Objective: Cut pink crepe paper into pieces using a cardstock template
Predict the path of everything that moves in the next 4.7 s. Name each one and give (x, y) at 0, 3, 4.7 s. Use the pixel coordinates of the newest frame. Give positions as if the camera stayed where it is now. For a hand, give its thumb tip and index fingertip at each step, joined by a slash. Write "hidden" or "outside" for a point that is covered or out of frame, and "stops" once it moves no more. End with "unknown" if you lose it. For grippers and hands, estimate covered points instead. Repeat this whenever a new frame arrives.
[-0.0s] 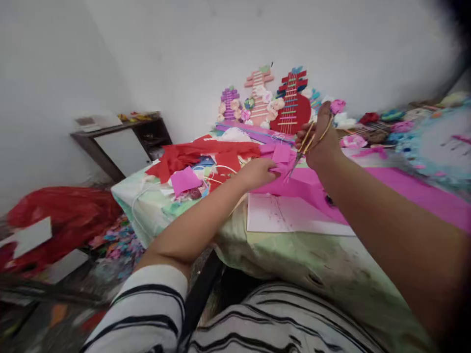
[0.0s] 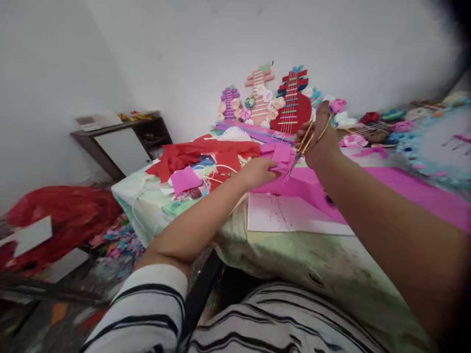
gold-handled scissors: (303, 149) (289, 162) (329, 155)
large pink crepe paper sheet: (375, 194) (352, 188) (355, 203)
left hand: (278, 174)/(275, 177) (275, 168)/(270, 173) (271, 225)/(276, 219)
right hand: (333, 98)/(306, 126) (295, 120)/(291, 140) (313, 165)/(323, 165)

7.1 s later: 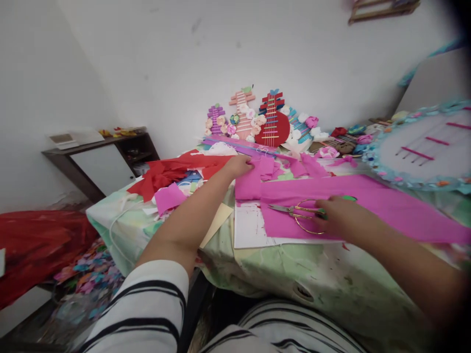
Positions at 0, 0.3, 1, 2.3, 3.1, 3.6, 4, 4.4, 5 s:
gold-handled scissors: (296, 212) (294, 207) (289, 194) (279, 191) (278, 193) (277, 194) (275, 196) (274, 194) (266, 192)
left hand: (253, 167)/(250, 169) (254, 163)/(251, 167) (250, 157)/(245, 160) (251, 153)/(249, 156) (251, 154)/(248, 158) (251, 155)/(249, 158) (250, 153)/(249, 157) stops

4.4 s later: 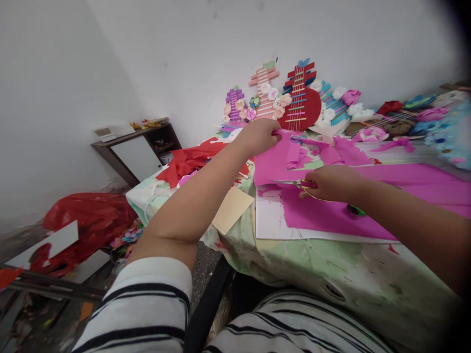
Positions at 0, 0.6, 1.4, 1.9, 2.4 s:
gold-handled scissors: (302, 184) (292, 182) (287, 179) (284, 178) (312, 182)
small pink crepe paper piece: (272, 159) (273, 158) (272, 154) (271, 151) (261, 127)
left hand: (276, 137)/(274, 142) (278, 134)/(276, 141) (275, 130)/(269, 134) (272, 128)/(267, 133) (248, 115)/(250, 114)
right hand: (301, 194)/(318, 192) (288, 193)/(306, 190) (281, 188)/(299, 185) (280, 188)/(297, 186) (308, 192)/(326, 190)

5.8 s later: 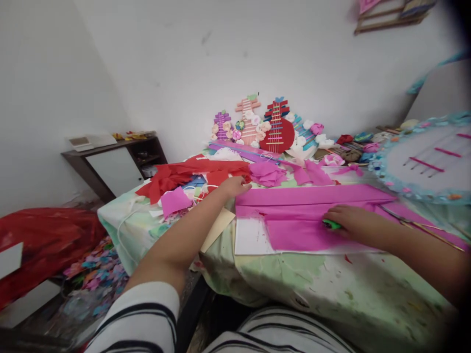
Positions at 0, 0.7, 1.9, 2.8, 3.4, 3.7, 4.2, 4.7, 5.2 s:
green utility knife: (333, 225) hidden (405, 217) hidden (254, 195) (262, 195) (249, 212) (243, 219) (243, 217)
cream cardstock template: (219, 227) (219, 227) (219, 227) (219, 227) (219, 227) (219, 227) (205, 224) (195, 215) (190, 223)
large pink crepe paper sheet: (324, 216) (320, 215) (302, 205) hidden (297, 215) (303, 221) (299, 216) stops
white cutting board: (253, 237) (253, 237) (245, 247) (237, 249) stops
left hand: (251, 188)/(246, 189) (247, 185)/(246, 184) (257, 178)/(253, 175) unknown

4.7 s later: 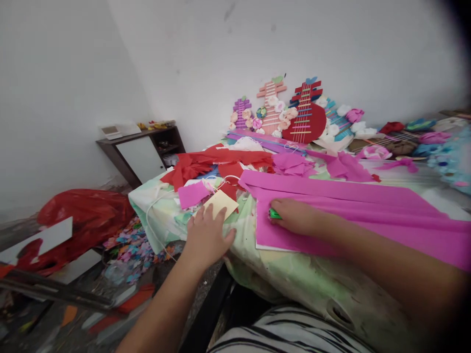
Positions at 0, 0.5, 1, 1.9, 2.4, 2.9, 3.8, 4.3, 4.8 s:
green utility knife: (274, 214) (275, 212) (269, 207) (362, 220) (426, 229) stops
cream cardstock template: (220, 205) (214, 213) (214, 213) (214, 213) (214, 213) (214, 213) (214, 213) (214, 213) (217, 210)
large pink crepe paper sheet: (350, 218) (351, 216) (343, 212) (348, 223) (339, 221) (333, 216) (337, 214) stops
left hand: (232, 228)/(224, 208) (274, 267)/(271, 237) (279, 266)/(267, 234) (294, 244)/(284, 217) (303, 269)/(294, 229) (300, 273)/(295, 231) unknown

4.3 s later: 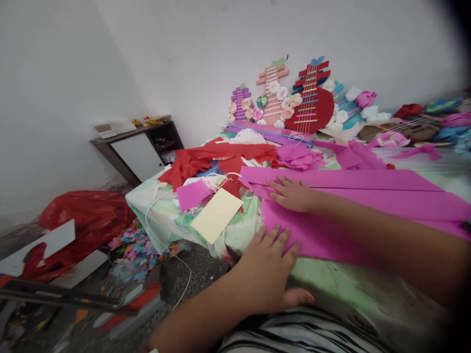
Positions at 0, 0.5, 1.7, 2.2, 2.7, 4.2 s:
cream cardstock template: (217, 215) (220, 212) (242, 214) (254, 214) (284, 222) (283, 227)
left hand: (315, 301)/(298, 244) (218, 227)/(208, 210) (234, 223)/(225, 219) (246, 227)/(239, 218) (265, 261)/(263, 260) (265, 267)/(265, 256)
right hand: (269, 193)/(268, 181) (282, 244)/(273, 215) (270, 245)/(265, 217) (279, 219)/(273, 195) (282, 207)/(280, 189) (281, 214)/(277, 197)

